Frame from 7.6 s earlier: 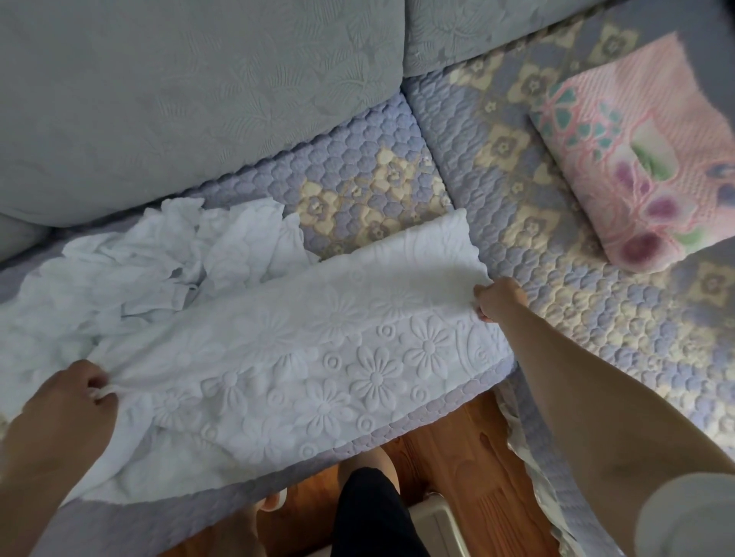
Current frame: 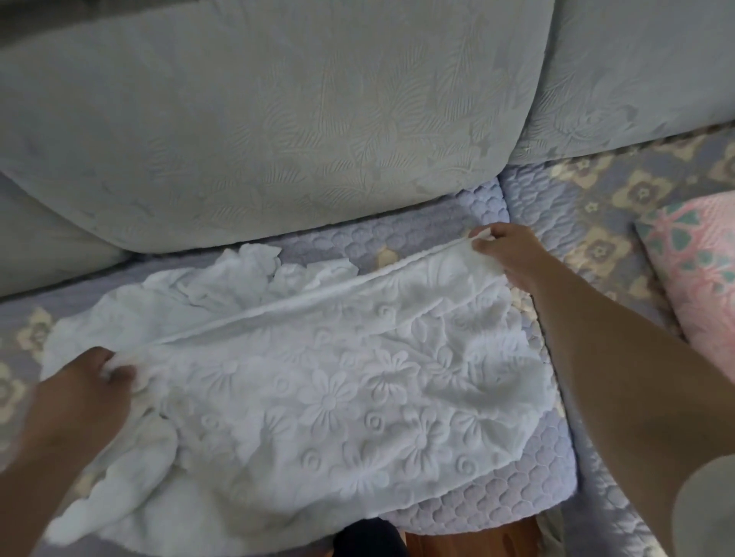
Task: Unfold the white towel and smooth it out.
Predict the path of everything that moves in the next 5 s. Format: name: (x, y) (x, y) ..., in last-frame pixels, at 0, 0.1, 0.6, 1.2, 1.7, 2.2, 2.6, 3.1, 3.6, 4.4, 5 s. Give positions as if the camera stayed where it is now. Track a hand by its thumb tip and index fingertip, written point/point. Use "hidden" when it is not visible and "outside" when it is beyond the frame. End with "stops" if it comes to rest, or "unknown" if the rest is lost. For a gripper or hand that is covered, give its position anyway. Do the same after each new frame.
white towel with embossed flowers: (322, 396) (318, 397) (298, 515) outside hidden hidden outside (209, 390) (189, 433) (196, 409) (199, 415)
left hand: (121, 365)/(110, 370) (124, 365)/(112, 371) outside outside unknown
right hand: (471, 246)/(469, 240) (481, 234)/(480, 229) outside unknown

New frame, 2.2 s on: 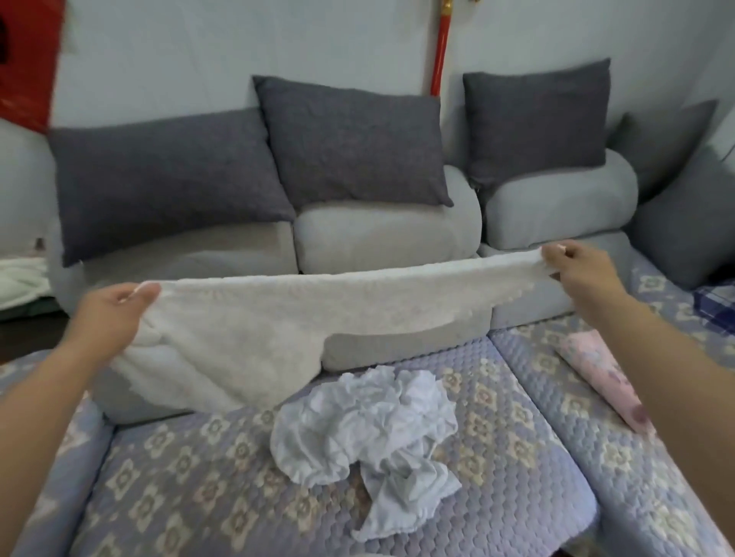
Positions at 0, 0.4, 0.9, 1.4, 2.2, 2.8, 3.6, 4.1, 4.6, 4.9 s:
white towel with embossed flowers: (316, 312) (382, 405) (359, 449) (378, 435) (370, 437) (372, 439) (370, 442) (377, 450) (306, 472) (290, 466)
left hand: (160, 283)/(160, 298) (244, 484)/(248, 484) (395, 536)/(387, 526) (381, 522)/(389, 499) (401, 525)/(401, 511) (387, 526)/(397, 511) (398, 550)/(400, 545) outside/(184, 554) outside (101, 528)/(108, 514)
right hand: (543, 246)/(540, 258) (519, 389)/(517, 405) (508, 480)/(516, 474) (513, 466)/(512, 460) (511, 479)/(511, 473) stops

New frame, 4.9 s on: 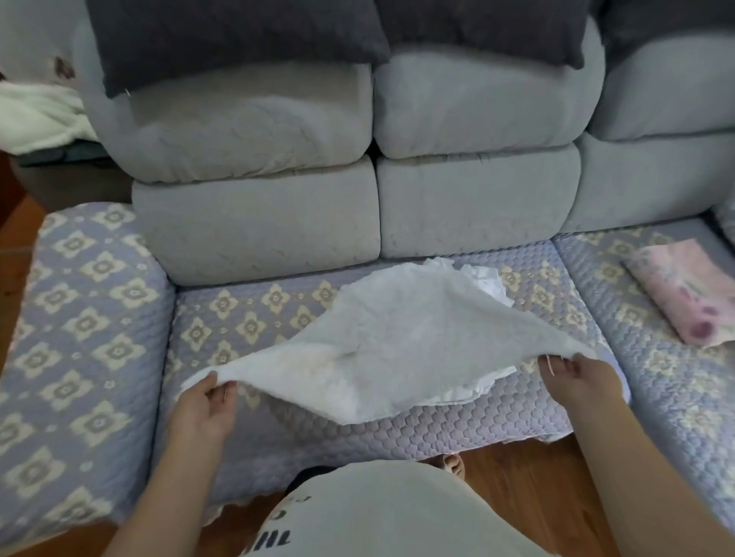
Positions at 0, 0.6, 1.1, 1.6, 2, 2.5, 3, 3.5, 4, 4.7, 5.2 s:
white towel with embossed flowers: (396, 342) (363, 329) (351, 373) (392, 327) (440, 280) (403, 307) (437, 327) (498, 353) (545, 383) (579, 412) (677, 430)
left hand: (220, 376)/(220, 365) (354, 329)/(361, 335) (343, 328)/(352, 346) (393, 179)/(400, 187) (464, 103)/(471, 113) (287, 173)/(299, 170) (335, 203)/(349, 195) (401, 246)/(418, 246) (485, 288)/(479, 284) (511, 329)/(519, 331) (560, 339)/(572, 333)
right hand: (575, 358)/(561, 355) (366, 326)/(370, 318) (356, 350)/(346, 343) (418, 428)/(432, 385) (438, 366)/(437, 370) (594, 356)/(600, 334) (664, 441)/(607, 397) (714, 485)/(689, 467) (732, 457)/(728, 462) outside outside

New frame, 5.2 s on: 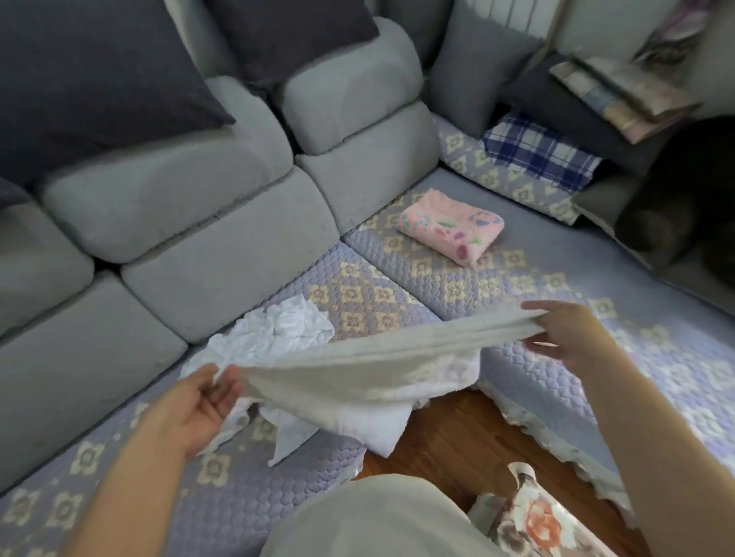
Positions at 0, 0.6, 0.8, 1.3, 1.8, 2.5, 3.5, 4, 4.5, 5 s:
white towel with embossed flowers: (373, 373) (459, 326) (461, 308) (512, 299) (662, 205) (572, 313) stops
left hand: (215, 374)/(224, 362) (305, 254)/(318, 258) (324, 234)/(332, 240) (404, 204)/(421, 196) (536, 128)/(555, 123) (471, 319)/(481, 319) (543, 372)/(557, 359) (510, 360)/(519, 352) (515, 360)/(518, 352) (514, 362)/(511, 355)
right hand: (540, 325)/(522, 309) (673, 302)/(653, 274) (673, 301)/(663, 294) outside/(732, 299) outside (615, 418)/(626, 417) (586, 358)/(603, 357) (542, 370)/(552, 366) (546, 375)/(554, 378) (551, 380)/(550, 379)

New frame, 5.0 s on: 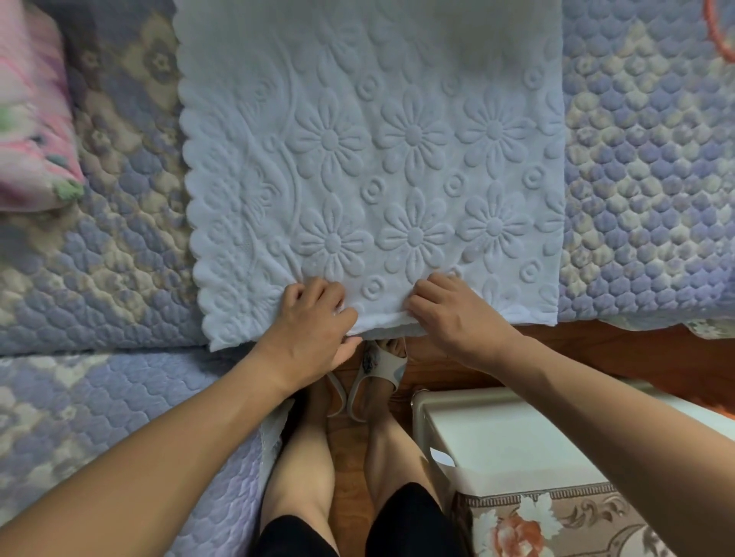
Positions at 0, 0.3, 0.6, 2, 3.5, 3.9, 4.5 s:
white towel with embossed flowers: (377, 147) (376, 149) (378, 148) (377, 147) (378, 151) (379, 149) (380, 206)
left hand: (347, 338)/(333, 327) (339, 337)/(334, 330) (341, 301)/(345, 299) (347, 309)/(343, 302) (293, 352)/(320, 320) (254, 317)/(202, 318) (205, 388)/(212, 363)
right hand: (419, 313)/(417, 313) (419, 314)/(427, 316) (421, 303)/(419, 300) (433, 303)/(422, 292) (461, 350)/(438, 325) (522, 282)/(563, 287) (565, 371)/(554, 366)

